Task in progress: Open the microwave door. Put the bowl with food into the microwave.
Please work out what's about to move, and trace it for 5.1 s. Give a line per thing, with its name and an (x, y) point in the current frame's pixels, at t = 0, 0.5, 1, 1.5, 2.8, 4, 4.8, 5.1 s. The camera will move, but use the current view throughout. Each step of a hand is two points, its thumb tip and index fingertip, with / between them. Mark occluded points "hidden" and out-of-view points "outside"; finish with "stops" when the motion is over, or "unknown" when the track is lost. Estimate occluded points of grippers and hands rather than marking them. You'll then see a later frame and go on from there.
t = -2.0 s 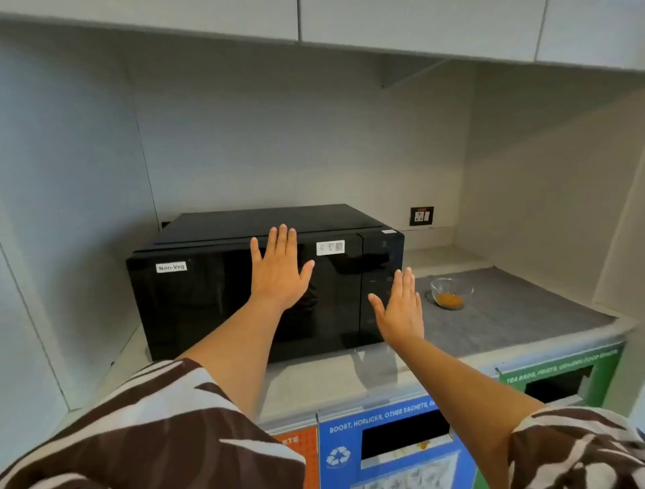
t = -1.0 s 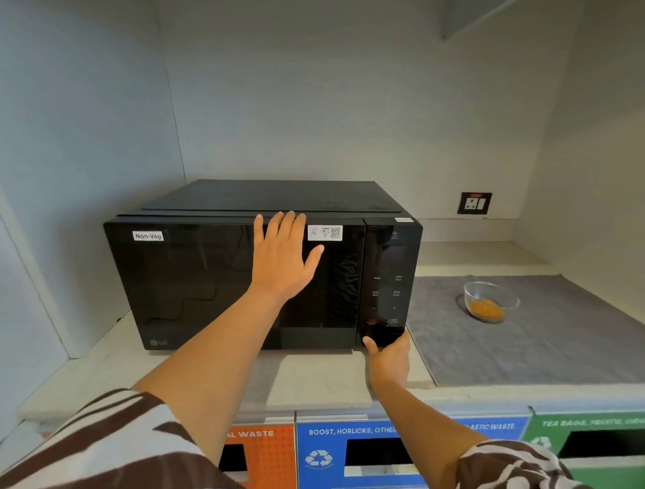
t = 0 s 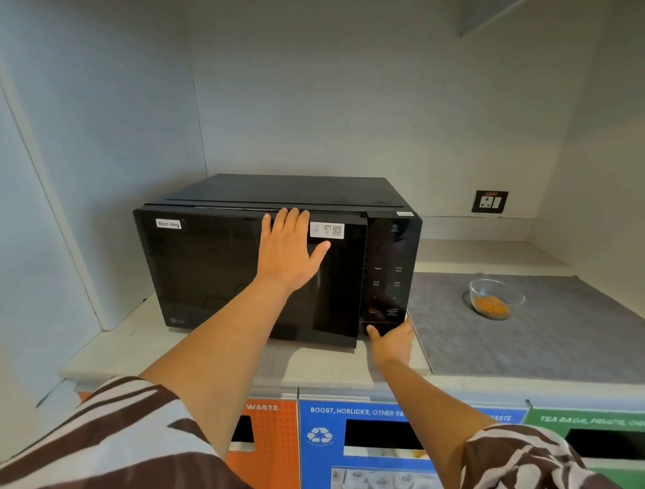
black microwave door: (252, 275) (223, 310) (95, 417) (2, 416) (129, 308) stops
glass bowl with orange food: (495, 299) (495, 299) (495, 299) (495, 299) (495, 299) (496, 298) (488, 318) (470, 349)
left hand: (326, 239)/(305, 209) (298, 265)/(276, 232) (145, 343)/(128, 335) outside (272, 353)/(277, 322) (477, 313)/(470, 304) (436, 341)/(431, 324) (404, 380)/(403, 354)
right hand: (369, 326)/(406, 317) (372, 343)/(414, 339) (316, 401)/(372, 389) (294, 416)/(355, 401) (376, 345)/(417, 331) (506, 310)/(509, 305) (493, 332)/(499, 331) (473, 370)/(480, 365)

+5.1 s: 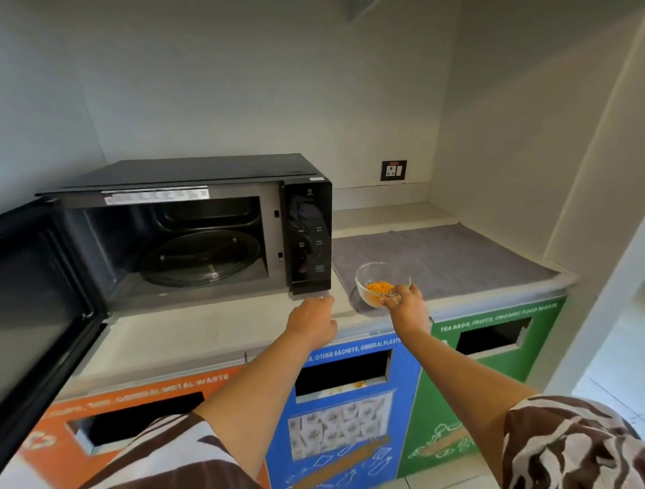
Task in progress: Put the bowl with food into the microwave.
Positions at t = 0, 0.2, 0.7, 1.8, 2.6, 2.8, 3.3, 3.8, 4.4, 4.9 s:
glass bowl with orange food: (382, 284) (362, 304) (253, 318) (211, 251) (200, 239) stops
left hand: (333, 317)/(331, 299) (316, 338)/(313, 316) (229, 322)/(214, 314) (178, 247)/(191, 258) (167, 235)/(174, 245) (163, 235)/(173, 245) (162, 234)/(175, 246) (160, 231)/(174, 245) stops
right hand: (385, 299)/(390, 295) (366, 320)/(372, 317) (263, 335)/(272, 327) (221, 262)/(221, 258) (220, 254)/(222, 229) (212, 252)/(216, 228) (212, 253)/(216, 227) (206, 247)/(215, 226) (210, 236)/(225, 227) (213, 234)/(218, 230)

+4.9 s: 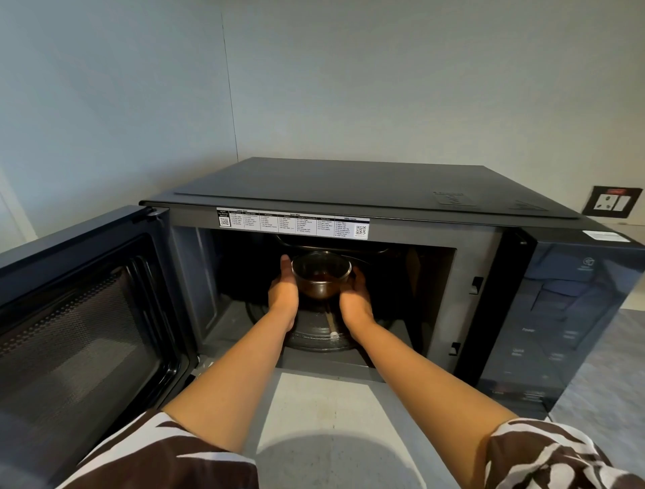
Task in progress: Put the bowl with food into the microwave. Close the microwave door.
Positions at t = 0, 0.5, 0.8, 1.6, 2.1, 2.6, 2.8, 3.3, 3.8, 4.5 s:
black microwave door: (81, 348) (81, 348) (81, 348) (81, 348) (81, 348) (81, 348) (81, 348) (118, 382) (249, 388) (298, 335)
glass bowl with orange food: (321, 274) (322, 274) (322, 275) (315, 292) (315, 292) (315, 292) (315, 292) (315, 292) hidden hidden
left hand: (280, 253)/(292, 270) (282, 252)/(292, 271) (283, 252)/(291, 270) (292, 285)/(309, 290) (283, 323)/(301, 312) unknown
right hand: (344, 272)/(349, 264) (346, 272)/(350, 266) (346, 271)/(353, 265) (350, 290)/(352, 272) (361, 321)/(359, 287) unknown

